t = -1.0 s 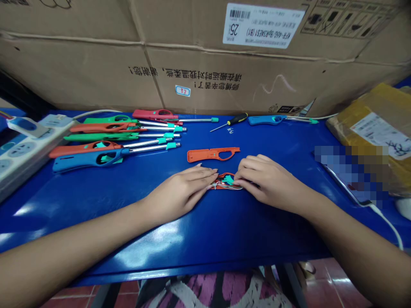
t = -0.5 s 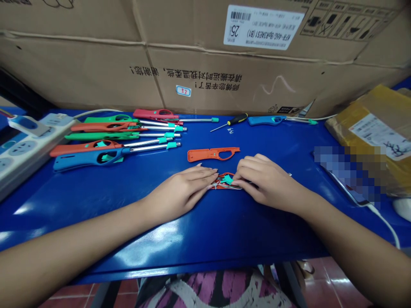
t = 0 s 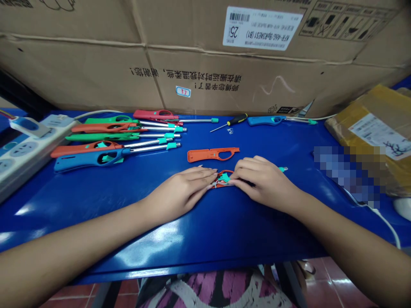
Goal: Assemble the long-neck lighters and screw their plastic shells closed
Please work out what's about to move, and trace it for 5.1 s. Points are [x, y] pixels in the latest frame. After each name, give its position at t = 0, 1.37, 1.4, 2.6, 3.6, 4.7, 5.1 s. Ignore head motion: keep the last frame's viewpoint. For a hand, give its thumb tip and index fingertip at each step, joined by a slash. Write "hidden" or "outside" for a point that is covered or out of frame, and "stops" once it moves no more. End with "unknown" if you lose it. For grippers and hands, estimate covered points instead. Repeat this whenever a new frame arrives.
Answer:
left hand: [211, 189]/[223, 181] [210, 188]/[225, 177] [210, 188]/[226, 175] [209, 186]/[228, 173] [209, 187]/[225, 175] [205, 181]/[220, 172] [202, 185]/[222, 170]
right hand: [231, 181]/[234, 183] [234, 184]/[235, 181] [234, 185]/[236, 179] [227, 177]/[231, 181] [233, 189]/[227, 176] [251, 180]/[248, 180] [247, 175]/[241, 175]

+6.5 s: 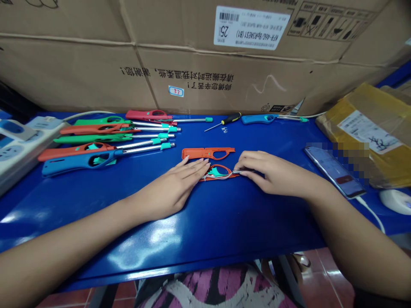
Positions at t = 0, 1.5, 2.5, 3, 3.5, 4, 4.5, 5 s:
left hand: [193, 183]/[214, 168] [229, 176]/[228, 172] [229, 174]/[230, 172] [226, 175]/[227, 175] [224, 173]/[227, 171] [223, 172]/[229, 168] [224, 174]/[231, 169] [225, 175]/[231, 171]
right hand: [243, 173]/[235, 176] [241, 173]/[228, 176] [238, 173]/[229, 174] [236, 175]/[228, 175] [232, 171]/[230, 171] [233, 174]/[228, 175] stops

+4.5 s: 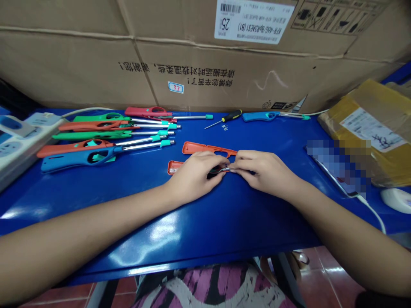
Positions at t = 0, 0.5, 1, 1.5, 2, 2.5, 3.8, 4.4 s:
left hand: [224, 172]/[231, 167] [225, 173]/[231, 168] [228, 177]/[234, 167] [208, 175]/[211, 173] [191, 180]/[200, 173] [191, 176]/[199, 174] [191, 181]/[210, 178] [195, 190]/[213, 179]
right hand: [235, 168]/[230, 172] [236, 171]/[233, 175] [235, 172]/[232, 173] [231, 174]/[233, 178] [230, 176]/[225, 172] [222, 176]/[222, 176] stops

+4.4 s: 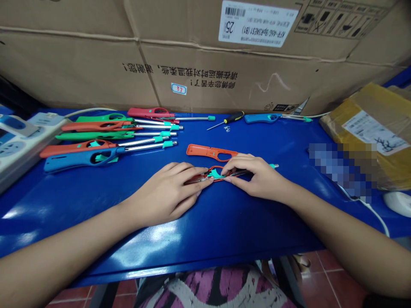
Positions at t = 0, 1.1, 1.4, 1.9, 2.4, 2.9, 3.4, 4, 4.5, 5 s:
left hand: [198, 192]/[215, 181] [202, 193]/[215, 180] [202, 193]/[216, 180] [201, 193]/[215, 180] [183, 176]/[189, 176] [185, 186]/[192, 183] [187, 188]/[198, 178] [189, 183]/[194, 182] [194, 185]/[200, 175] [196, 184]/[203, 179]
right hand: [226, 178]/[225, 178] [230, 175]/[223, 176] [234, 176]/[232, 178] [231, 178]/[230, 182] [231, 178]/[230, 182] [229, 180]/[228, 184] [231, 179]/[231, 183] [230, 180]/[230, 183] stops

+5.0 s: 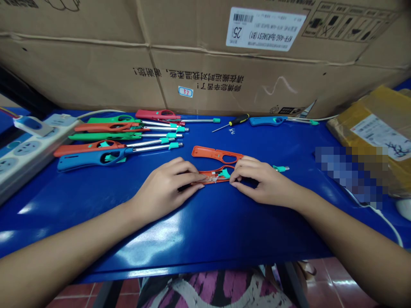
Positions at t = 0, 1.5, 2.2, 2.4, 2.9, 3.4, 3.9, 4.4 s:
left hand: [202, 186]/[208, 180] [202, 183]/[207, 178] [201, 183]/[205, 179] [200, 183]/[204, 180] [199, 181]/[206, 174] [200, 178]/[207, 172] [201, 179]/[204, 176] [198, 183]/[209, 178]
right hand: [234, 184]/[234, 188] [233, 185]/[231, 186] [232, 185]/[230, 186] [233, 186]/[230, 186] [233, 186]/[230, 186] [233, 186]/[229, 186] [232, 187]/[229, 187] [231, 186]/[224, 181]

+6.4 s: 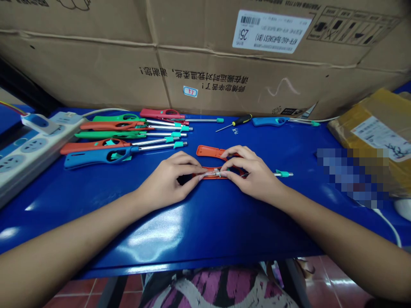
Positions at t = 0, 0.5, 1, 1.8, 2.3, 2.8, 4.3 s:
right hand: [223, 172]/[222, 174] [222, 171]/[222, 173] [221, 172]/[220, 174] [222, 168]/[222, 165] [228, 174]/[220, 169] [240, 177]/[235, 168] [240, 178]/[236, 172]

